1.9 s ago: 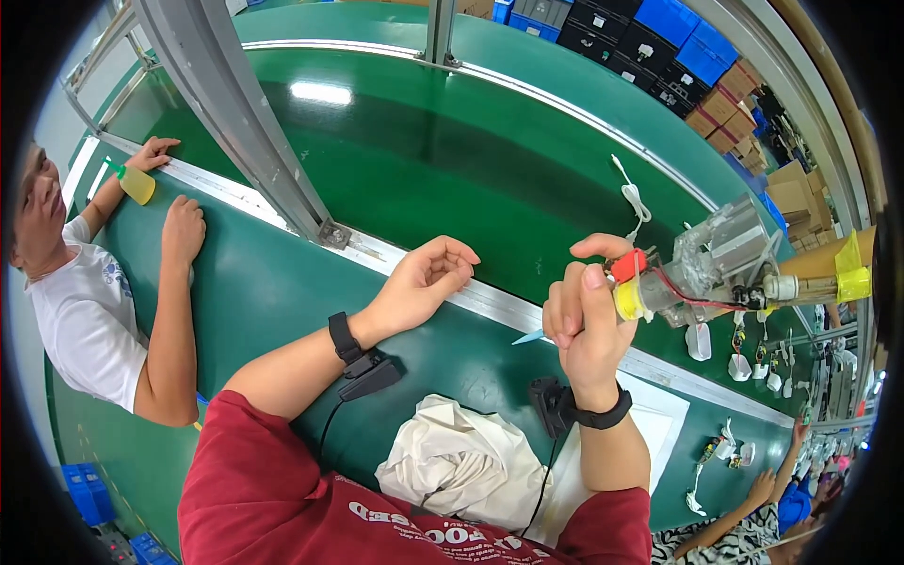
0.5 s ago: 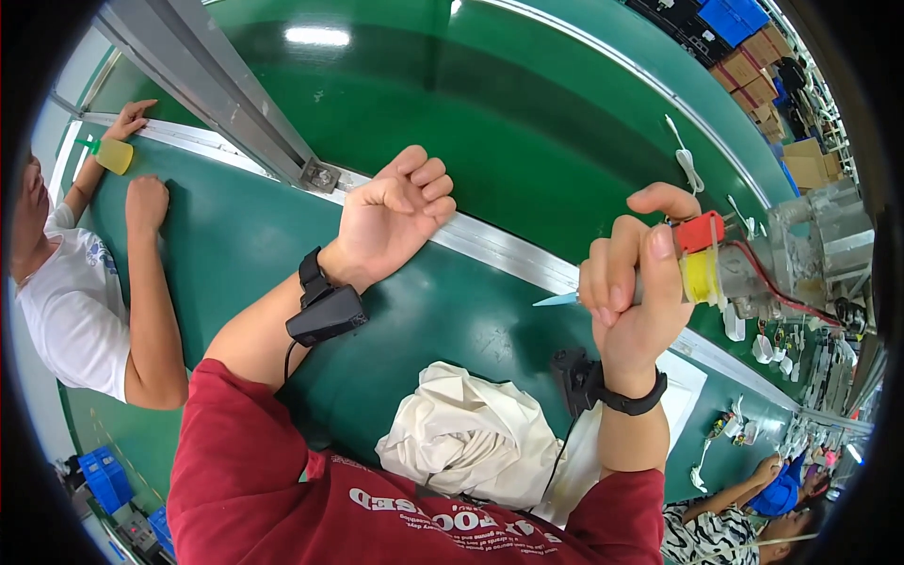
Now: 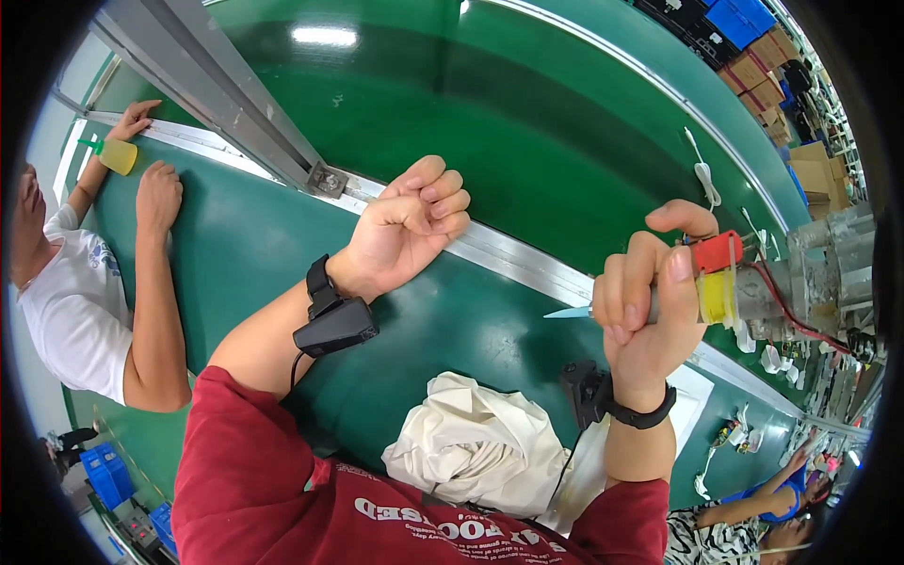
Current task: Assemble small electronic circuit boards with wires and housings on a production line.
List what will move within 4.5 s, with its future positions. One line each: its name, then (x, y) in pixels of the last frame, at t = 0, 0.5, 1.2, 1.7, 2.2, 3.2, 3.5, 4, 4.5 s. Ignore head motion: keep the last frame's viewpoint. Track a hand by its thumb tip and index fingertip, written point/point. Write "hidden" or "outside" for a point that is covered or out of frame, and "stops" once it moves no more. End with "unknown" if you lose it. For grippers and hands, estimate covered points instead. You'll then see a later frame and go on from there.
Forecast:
left hand: (422, 232)/(407, 194) (440, 231)/(416, 186) (445, 230)/(421, 185) unknown

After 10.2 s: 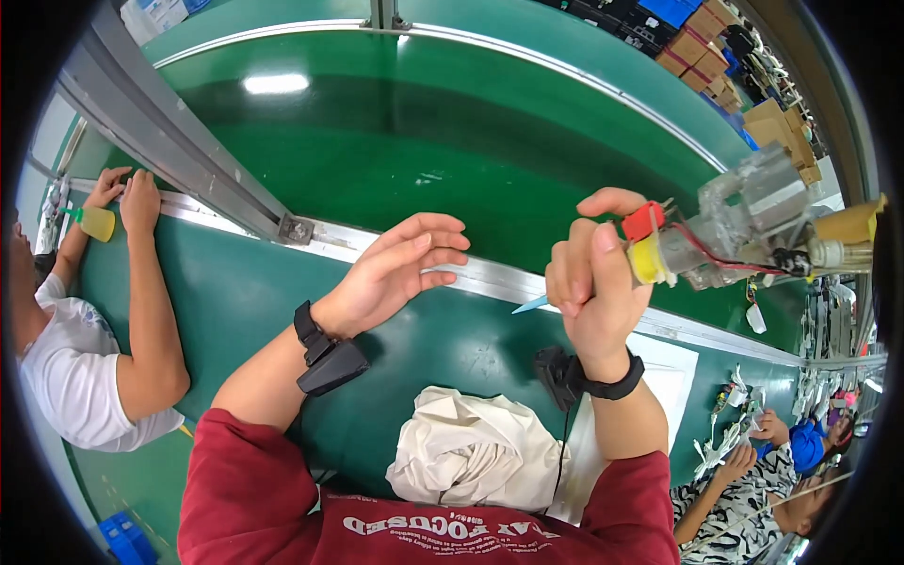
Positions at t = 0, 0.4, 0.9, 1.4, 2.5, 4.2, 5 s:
left hand: (426, 235)/(456, 225) (426, 234)/(459, 225) (428, 235)/(458, 226) (440, 253)/(455, 226) (397, 209)/(443, 203) (407, 259)/(424, 187) (364, 189)/(418, 186)

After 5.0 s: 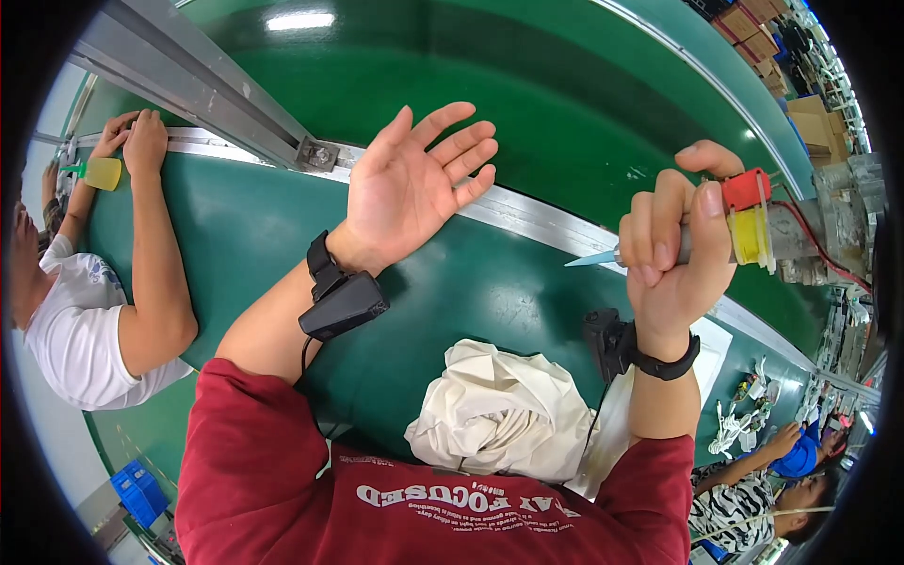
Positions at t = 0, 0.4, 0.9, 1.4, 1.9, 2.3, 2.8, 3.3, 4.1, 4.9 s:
glue dispenser gun with blue nozzle: hidden hidden (789, 225) (788, 228) hidden hidden hidden hidden hidden (789, 261)
crumpled white cloth bag: (500, 412) (500, 412) (500, 412) (500, 412) (500, 412) (507, 412) (513, 389) (512, 386) (518, 391) (518, 411)
left hand: (403, 108)/(469, 109) (391, 102)/(466, 107) (387, 102)/(467, 106) (425, 123)/(493, 129) (522, 279)/(517, 280) (460, 354)/(453, 338) (518, 297)/(517, 282) (510, 302)/(511, 267) (514, 303)/(514, 265) (488, 317)/(497, 277)

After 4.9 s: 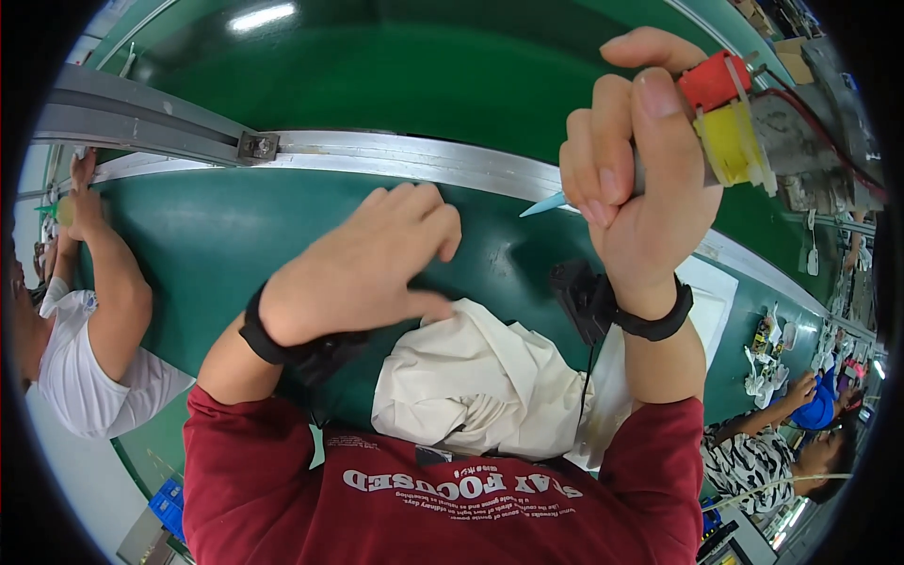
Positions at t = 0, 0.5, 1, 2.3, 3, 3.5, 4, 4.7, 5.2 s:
glue dispenser gun with blue nozzle: (780, 134) (767, 121) (786, 142) (773, 135) (774, 142) (771, 143) (767, 133) (761, 120) (766, 134)
left hand: (443, 286)/(441, 239) (476, 208)/(475, 205) (455, 171)/(462, 162) (388, 214)/(471, 179) (388, 94)/(418, 92) (389, 73)/(417, 82) (395, 116)/(423, 96) (408, 154)/(454, 144) (406, 158)/(449, 147)
right hand: (658, 75)/(602, 45) (646, 63)/(601, 47) (670, 76)/(623, 56) (653, 76)/(602, 51) (655, 81)/(610, 60) (653, 84)/(606, 60) unknown

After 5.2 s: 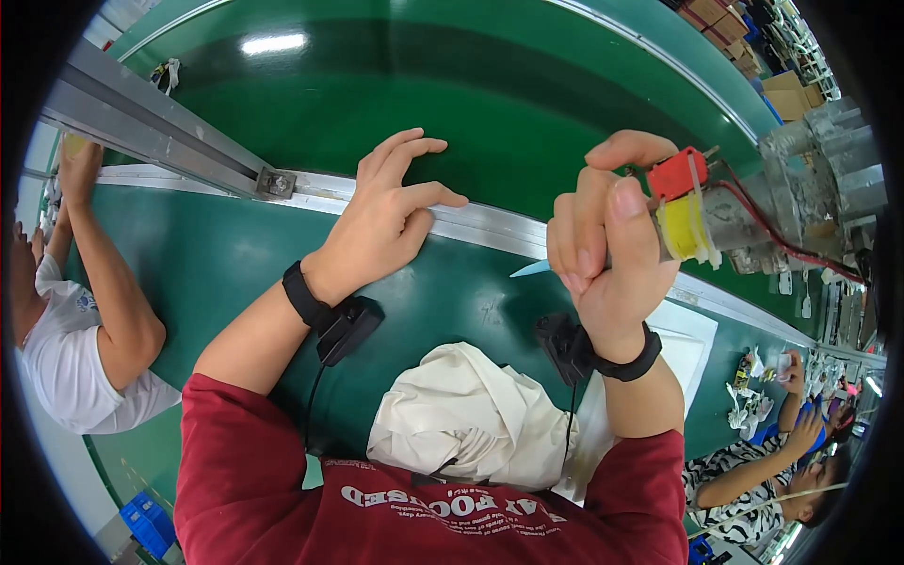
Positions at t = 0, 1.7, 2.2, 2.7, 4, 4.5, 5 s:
glue dispenser gun with blue nozzle: (726, 218) (738, 236) (743, 238) hidden (725, 224) (717, 219) (702, 214)
right hand: (627, 177)/(596, 149) (642, 193)/(606, 159) (649, 195)/(615, 162) unknown

